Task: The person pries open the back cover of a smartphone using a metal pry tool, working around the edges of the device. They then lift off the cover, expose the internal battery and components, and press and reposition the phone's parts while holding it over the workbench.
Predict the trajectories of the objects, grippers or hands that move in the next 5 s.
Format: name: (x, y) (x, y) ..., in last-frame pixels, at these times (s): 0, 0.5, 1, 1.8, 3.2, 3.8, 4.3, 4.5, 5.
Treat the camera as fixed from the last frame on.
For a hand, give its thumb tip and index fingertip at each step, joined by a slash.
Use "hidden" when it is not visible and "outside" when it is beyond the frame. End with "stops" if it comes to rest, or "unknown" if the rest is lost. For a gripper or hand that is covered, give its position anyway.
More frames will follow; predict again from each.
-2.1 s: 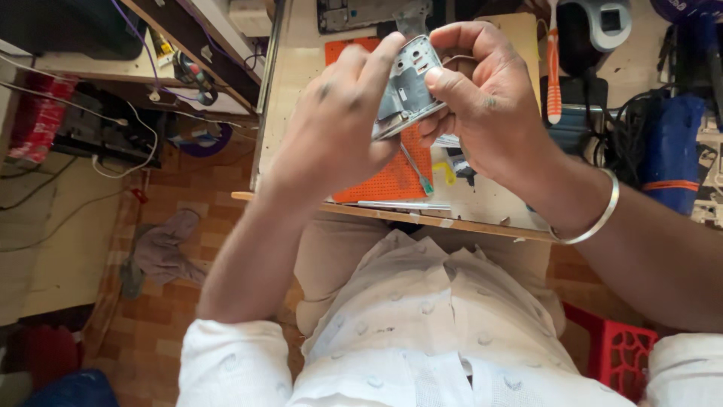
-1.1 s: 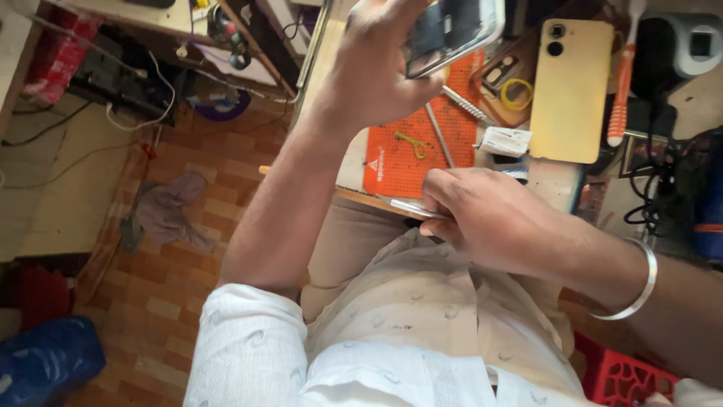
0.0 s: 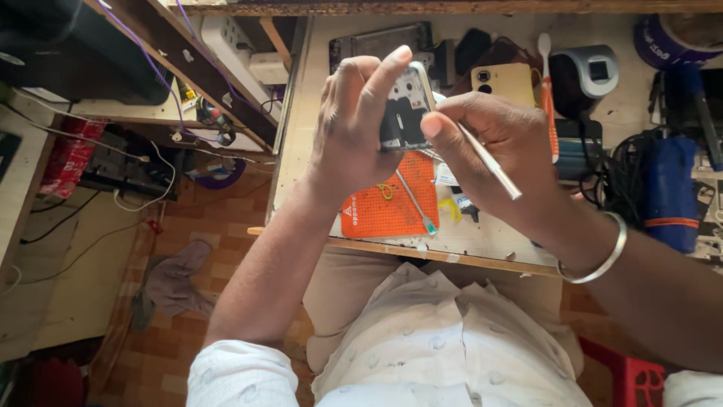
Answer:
smartphone body with battery: (401, 111) (412, 132) (369, 98) (384, 100) (377, 106) (384, 106) (379, 112) (383, 107) (361, 117)
silver phone back cover frame: (403, 109) (416, 131) (370, 97) (385, 99) (378, 104) (385, 105) (380, 112) (384, 106) (368, 117)
metal pry tool: (480, 149) (504, 155) (514, 161) (510, 159) (499, 142) (501, 158) (490, 131) (520, 119) (470, 150)
left hand: (410, 127)/(398, 51) (416, 146)/(426, 81) (386, 109)/(331, 45) (404, 104)/(353, 44) (401, 112)/(347, 50) (409, 115)/(354, 56) (400, 114)/(345, 60) (401, 113)/(352, 54) (353, 132)/(377, 72)
right hand: (427, 125)/(428, 118) (444, 116)/(446, 130) (440, 132)/(447, 111) (434, 134)/(440, 117) (436, 146)/(425, 132) (425, 143)/(431, 129) (444, 137)/(430, 124) (456, 119)/(438, 107) (421, 133)/(419, 123)

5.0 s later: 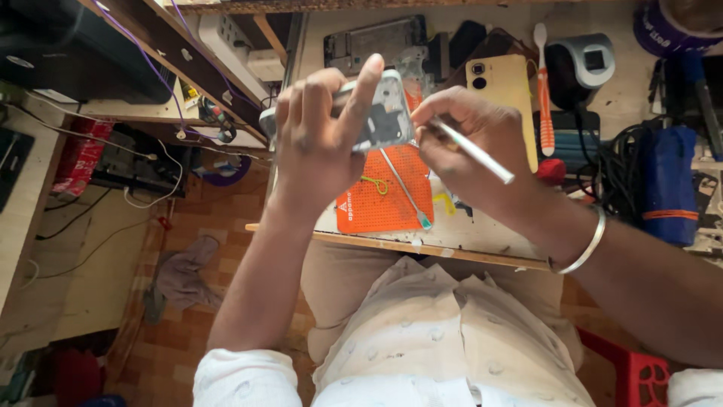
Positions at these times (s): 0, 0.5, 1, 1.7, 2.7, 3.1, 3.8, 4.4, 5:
smartphone body with battery: (356, 113) (330, 161) (324, 175) (314, 162) (392, 150) (372, 168) (365, 169) (368, 170) (375, 156)
silver phone back cover frame: (364, 113) (338, 161) (332, 174) (319, 161) (396, 156) (372, 171) (365, 172) (368, 172) (377, 161)
metal pry tool: (469, 147) (444, 162) (436, 182) (435, 190) (411, 99) stops
left hand: (350, 128)/(370, 66) (339, 159)/(358, 109) (331, 174)/(359, 120) (317, 185)/(321, 108) (414, 87)/(443, 114) (354, 151)/(406, 159) (370, 160)/(415, 166) (381, 158)/(417, 172) (417, 91)/(443, 123)
right hand: (419, 129)/(417, 119) (400, 160)/(396, 146) (406, 175)/(401, 160) (416, 180)/(412, 165) (421, 128)/(458, 82) (411, 149)/(454, 116) (413, 143)/(446, 130) (411, 161)/(450, 128) (397, 146)/(432, 117)

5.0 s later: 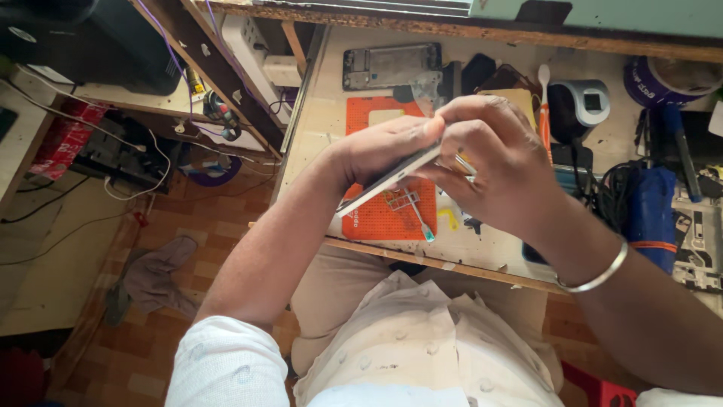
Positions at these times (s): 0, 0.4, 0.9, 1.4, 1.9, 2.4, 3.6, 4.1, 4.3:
smartphone body with battery: (392, 177) (403, 164) (392, 169) (458, 125) (450, 126) (445, 128) (433, 87) (440, 101) (438, 104)
silver phone back cover frame: (393, 182) (407, 171) (392, 192) (458, 121) (450, 126) (445, 132) (428, 85) (440, 106) (439, 110)
left hand: (434, 125)/(450, 154) (437, 109)/(447, 136) (438, 106)/(437, 140) (380, 123)/(454, 90) (436, 175)/(448, 150) (426, 172)/(437, 134) (398, 101)/(395, 84) (417, 112)/(416, 94) (415, 114)/(417, 95)
right hand: (415, 171)/(451, 150) (424, 158)/(454, 132) (384, 206)/(397, 189) (487, 133)/(518, 97) (487, 123)/(528, 102) (471, 130)/(519, 104) (476, 94)/(517, 80) (450, 123)/(506, 104) (446, 119)/(498, 107)

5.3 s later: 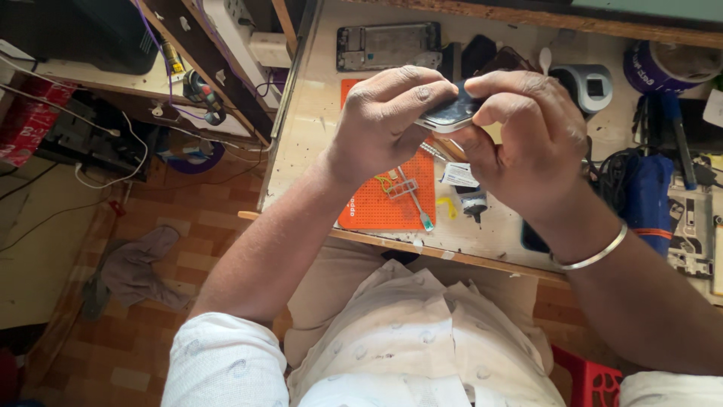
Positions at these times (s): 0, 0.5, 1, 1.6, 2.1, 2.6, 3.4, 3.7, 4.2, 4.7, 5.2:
smartphone body with battery: (452, 110) (458, 100) (453, 111) (446, 97) (420, 105) (422, 113) (392, 92) (395, 91) (392, 92) (392, 92) (409, 105)
silver phone back cover frame: (450, 123) (456, 116) (451, 125) (441, 84) (425, 91) (428, 101) (394, 80) stops
left hand: (439, 118)/(451, 86) (436, 116)/(450, 84) (433, 116)/(453, 89) (432, 88)/(434, 77) (367, 41)/(459, 63) (372, 44)/(453, 73) (326, 21)/(413, 37) (321, 21)/(411, 37) (332, 31)/(394, 41) (355, 40)/(391, 48) (366, 17)/(415, 38)
right hand: (439, 125)/(488, 114) (444, 124)/(507, 102) (448, 121)/(492, 113) (474, 85)/(490, 75) (452, 99)/(465, 92) (455, 97)/(459, 96) (422, 133)/(441, 120) (427, 131)/(438, 120) (425, 136)/(426, 120) (432, 141)/(414, 118) (393, 191)/(403, 98)

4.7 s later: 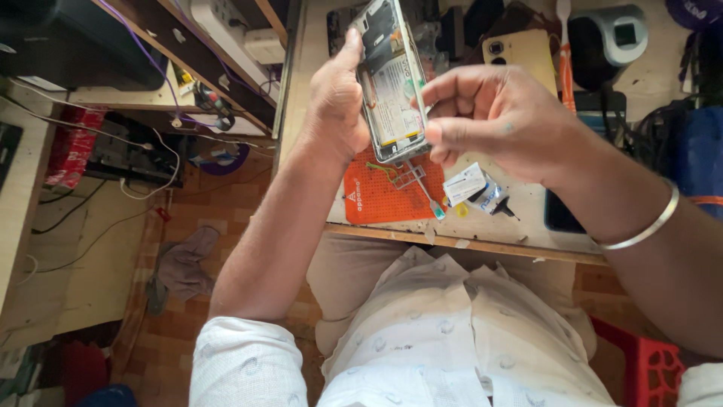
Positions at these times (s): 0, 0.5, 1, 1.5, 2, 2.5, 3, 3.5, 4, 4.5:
smartphone body with battery: (391, 81) (412, 92) (423, 117) (429, 150) (431, 155) (421, 98) (475, 28) (448, 41) (456, 78) (455, 81)
silver phone back cover frame: (391, 70) (388, 72) (396, 93) (418, 116) (419, 120) (368, 76) (359, 83) (354, 178) stops
left hand: (350, 32)/(389, 33) (354, 10)/(411, 20) (409, 49)/(414, 23) (443, 85)/(435, 42) (447, 90)/(446, 52) (361, 14)/(402, 24) (388, 37)/(356, 20) (378, 21)/(397, 40) (443, 87)/(444, 81) (443, 89)/(449, 77)
right hand: (431, 131)/(413, 108) (396, 186)/(397, 91) (438, 107)/(440, 78) (436, 104)/(442, 91) (432, 101)/(435, 83) (430, 121)/(422, 89) (485, 50)/outside (463, 72)/(459, 17) (471, 59)/(461, 41) (472, 65)/(459, 42)

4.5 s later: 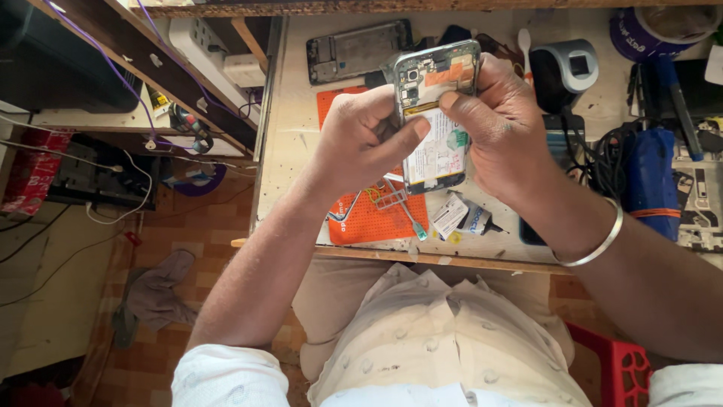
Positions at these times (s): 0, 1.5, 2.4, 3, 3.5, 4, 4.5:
left hand: (426, 124)/(431, 114) (427, 125)/(436, 108) (427, 133)/(424, 126) (433, 148)/(447, 128) (431, 136)/(438, 118) stops
right hand: (451, 104)/(439, 84) (445, 103)/(450, 79) (452, 104)/(440, 105) (456, 112)/(463, 111) (448, 107)/(476, 67) (446, 104)/(437, 88) (443, 104)/(431, 96)

